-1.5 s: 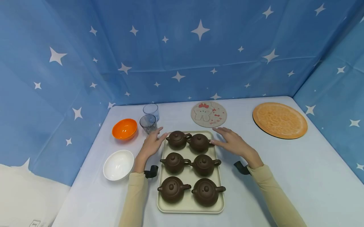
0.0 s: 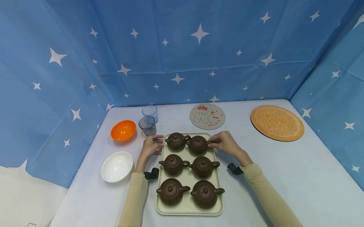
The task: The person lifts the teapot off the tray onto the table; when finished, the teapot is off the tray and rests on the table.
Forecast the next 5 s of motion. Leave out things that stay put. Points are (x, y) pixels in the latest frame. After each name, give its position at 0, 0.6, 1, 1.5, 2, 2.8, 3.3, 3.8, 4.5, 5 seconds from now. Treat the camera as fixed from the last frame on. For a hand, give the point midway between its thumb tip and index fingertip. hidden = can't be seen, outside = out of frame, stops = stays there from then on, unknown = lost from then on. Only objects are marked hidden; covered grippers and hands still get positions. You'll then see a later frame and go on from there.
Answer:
small brown clay teapot: (197, 144) (198, 144) (200, 144) (220, 135) (244, 131) (255, 136) stops
right hand: (210, 145) (211, 144) (213, 143) (235, 135) (260, 131) (271, 134) (272, 134) (252, 124) (201, 129) (191, 136)

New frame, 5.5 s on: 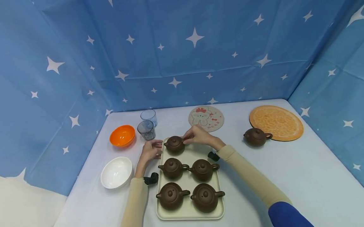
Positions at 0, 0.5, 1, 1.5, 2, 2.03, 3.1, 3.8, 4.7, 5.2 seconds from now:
small brown clay teapot: (175, 144) (175, 144) (175, 144) (176, 142) (193, 134) (195, 133) (220, 135) (221, 138) stops
right hand: (185, 142) (185, 142) (185, 142) (188, 140) (205, 131) (207, 131) (233, 132) (233, 135) (232, 128) (224, 138)

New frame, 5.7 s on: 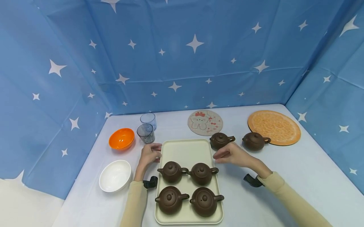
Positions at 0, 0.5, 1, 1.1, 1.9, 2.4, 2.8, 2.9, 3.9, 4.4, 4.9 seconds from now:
medium brown clay teapot: (201, 173) (201, 173) (201, 173) (201, 174) (201, 173) (205, 169) (220, 163) (227, 161) (263, 161) (265, 163) (265, 164)
right hand: (217, 161) (216, 171) (215, 173) (214, 172) (214, 172) (219, 168) (234, 162) (242, 160) (279, 161) stops

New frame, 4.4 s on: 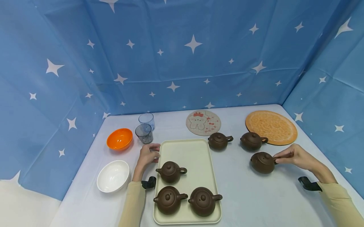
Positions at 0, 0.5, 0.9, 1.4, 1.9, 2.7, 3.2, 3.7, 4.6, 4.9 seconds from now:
right hand: (278, 161) (278, 162) (278, 162) (269, 151) (235, 152) (194, 163) (187, 167) (182, 170) stops

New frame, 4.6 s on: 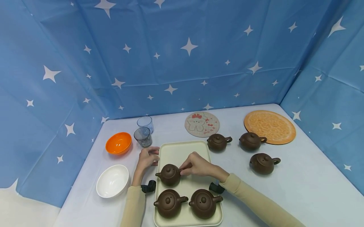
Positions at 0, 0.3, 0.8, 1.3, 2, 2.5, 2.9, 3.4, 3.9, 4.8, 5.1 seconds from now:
medium brown clay teapot: (170, 175) (170, 175) (173, 173) (189, 165) (218, 159) (221, 161) stops
right hand: (182, 174) (182, 173) (184, 171) (202, 162) (232, 157) (235, 158) (235, 160) (236, 162) (236, 157) (223, 163) (217, 178)

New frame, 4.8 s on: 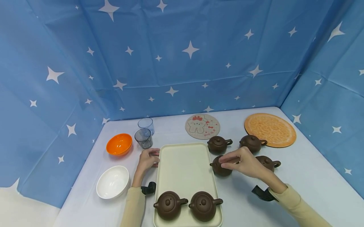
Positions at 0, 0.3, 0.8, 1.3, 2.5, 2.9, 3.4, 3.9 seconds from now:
large brown clay teapot: (202, 206) (202, 206) (202, 206) (202, 206) (203, 204) (210, 201) (236, 191) (262, 191)
right hand: (224, 165) (217, 180) (216, 196) (217, 203) (218, 201) (225, 197) (251, 187) (280, 188)

